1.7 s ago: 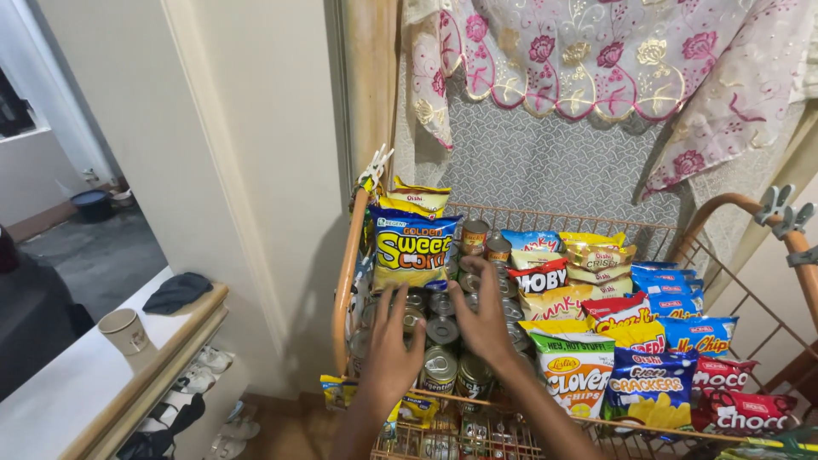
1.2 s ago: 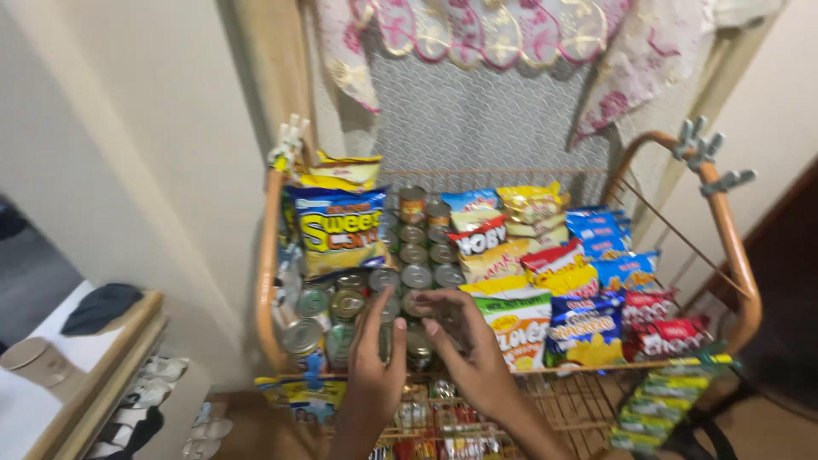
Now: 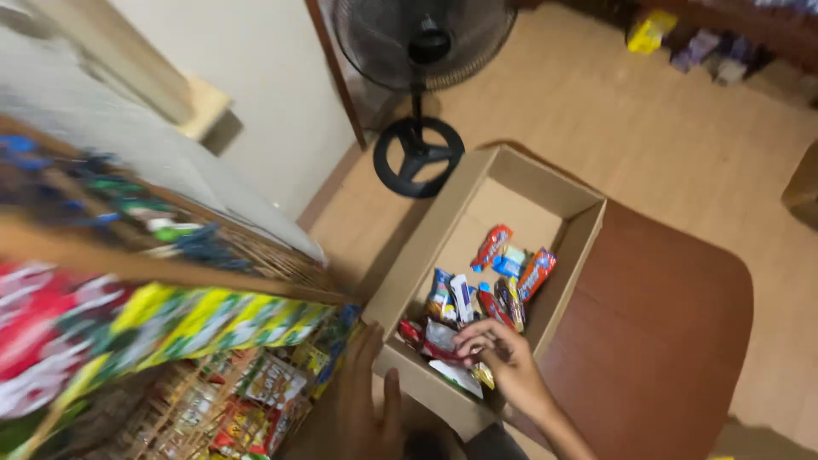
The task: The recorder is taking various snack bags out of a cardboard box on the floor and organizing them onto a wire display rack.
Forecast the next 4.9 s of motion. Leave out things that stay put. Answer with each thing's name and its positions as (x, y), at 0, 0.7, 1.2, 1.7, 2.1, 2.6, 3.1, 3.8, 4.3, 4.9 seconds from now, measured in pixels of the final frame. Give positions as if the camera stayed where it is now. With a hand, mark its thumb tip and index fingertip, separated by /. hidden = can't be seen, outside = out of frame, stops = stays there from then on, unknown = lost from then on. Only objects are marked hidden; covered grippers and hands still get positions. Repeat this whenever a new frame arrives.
red Bread Pan bag: (410, 332) (410, 332) (410, 332) (439, 326) (449, 322) (438, 346) (414, 382) outside outside outside
red Boy Bawang hot garlic bag: (442, 341) (451, 329) (486, 256) stops
left hand: (389, 368)/(373, 328) (433, 317)/(422, 307) (436, 317)/(426, 292) (433, 314)/(427, 302) (428, 295)/(420, 289) (416, 340)/(423, 338) (377, 417)/(376, 401) outside unknown
right hand: (477, 346)/(462, 336) (458, 324)/(459, 308) (497, 280)/(501, 274) (465, 303)/(465, 288) (465, 301)/(461, 301) (458, 327)/(455, 328) (437, 376)/(434, 360) outside outside outside

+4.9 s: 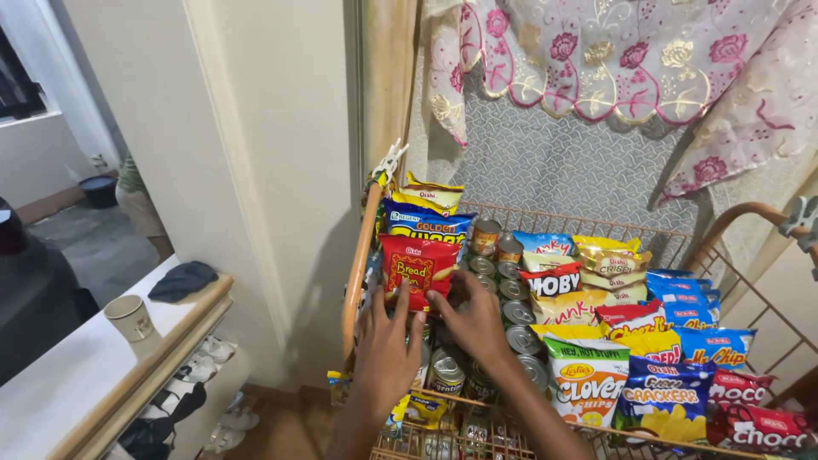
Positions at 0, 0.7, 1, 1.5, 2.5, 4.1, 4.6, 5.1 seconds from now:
white and green Clover Chips bag with red logo: outside outside outside outside outside outside outside (475, 351)
left hand: (420, 315)/(402, 281) (444, 359)/(432, 318) (484, 375)/(476, 334) outside/(608, 441) outside outside outside (447, 394)/(418, 348)
right hand: (431, 294)/(445, 279) (478, 351)/(480, 329) (505, 373)/(505, 352) outside outside outside outside (491, 395)/(503, 349)

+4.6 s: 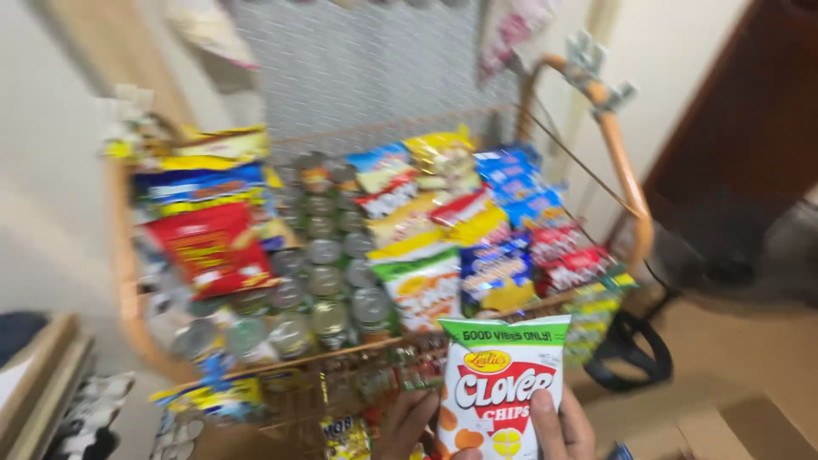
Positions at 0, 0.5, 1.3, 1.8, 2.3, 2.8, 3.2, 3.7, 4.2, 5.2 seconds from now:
white and green Clover Chips bag with red logo: (502, 391) (243, 327) (184, 282) (203, 286) stops
left hand: (468, 446)/(440, 393) (235, 378)/(179, 346) (182, 339)/(158, 317) (191, 355)/(172, 340) (253, 361)/(250, 349) (445, 376)/(445, 364) (586, 438)/(589, 421) outside outside outside
right hand: (541, 398)/(531, 371) (285, 359)/(300, 300) (222, 309)/(249, 266) (254, 320)/(270, 282) (320, 358)/(323, 334) (474, 408)/(477, 390) (612, 443)/(619, 422) outside outside outside

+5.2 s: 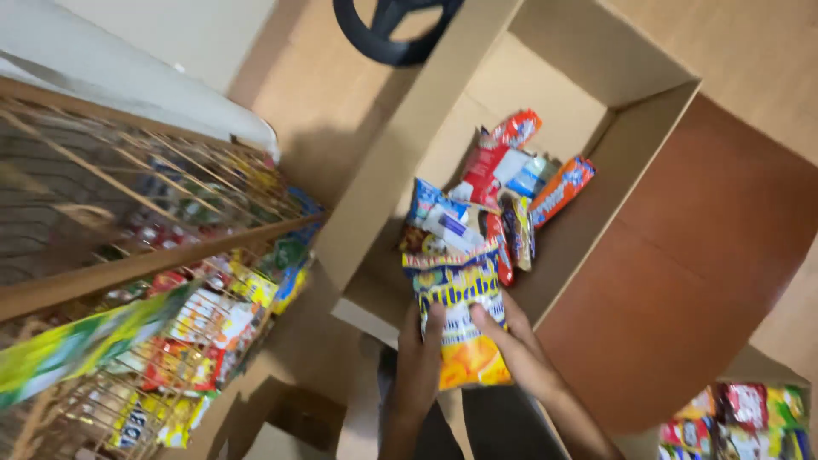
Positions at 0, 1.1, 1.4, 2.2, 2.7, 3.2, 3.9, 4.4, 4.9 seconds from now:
navy and yellow Alibaba corn chips bag: (460, 316) outside hidden hidden hidden hidden hidden hidden hidden
right hand: (472, 311)/(465, 287) outside unknown

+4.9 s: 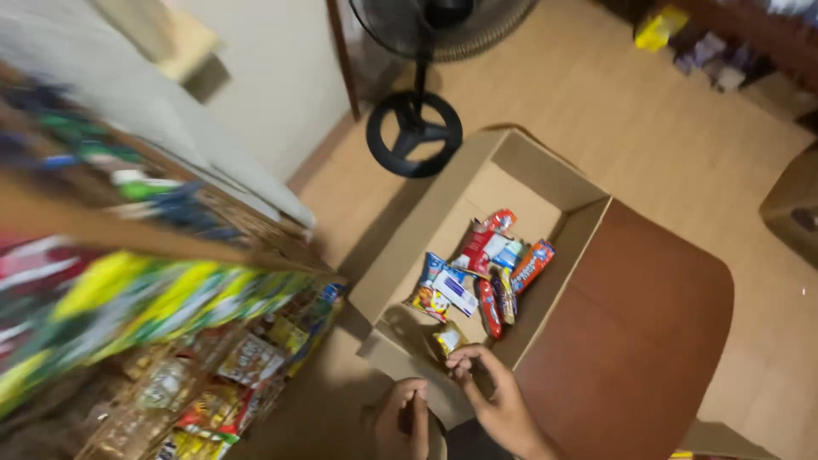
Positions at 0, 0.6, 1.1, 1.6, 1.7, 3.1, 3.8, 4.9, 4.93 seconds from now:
red Boy Bawang hot garlic bag: (477, 247) (477, 247) (480, 248) (502, 288) (493, 297) (481, 339) (489, 335) (457, 375) (458, 380)
left hand: (419, 394)/(421, 388) (459, 296)/(457, 297) (465, 278)/(453, 250) (492, 295)/(480, 276) (486, 293)/(476, 286) (452, 345)/(452, 342) (457, 394)/(455, 395) (432, 375)/(440, 370) (430, 380)/(436, 376)
right hand: (457, 378)/(452, 366) (484, 302)/(484, 285) (485, 269)/(486, 266) (527, 269)/(516, 283) (524, 272)/(512, 278) (508, 340)/(499, 343) (505, 308)/(491, 311) (478, 352)/(467, 339) (477, 357)/(466, 343)

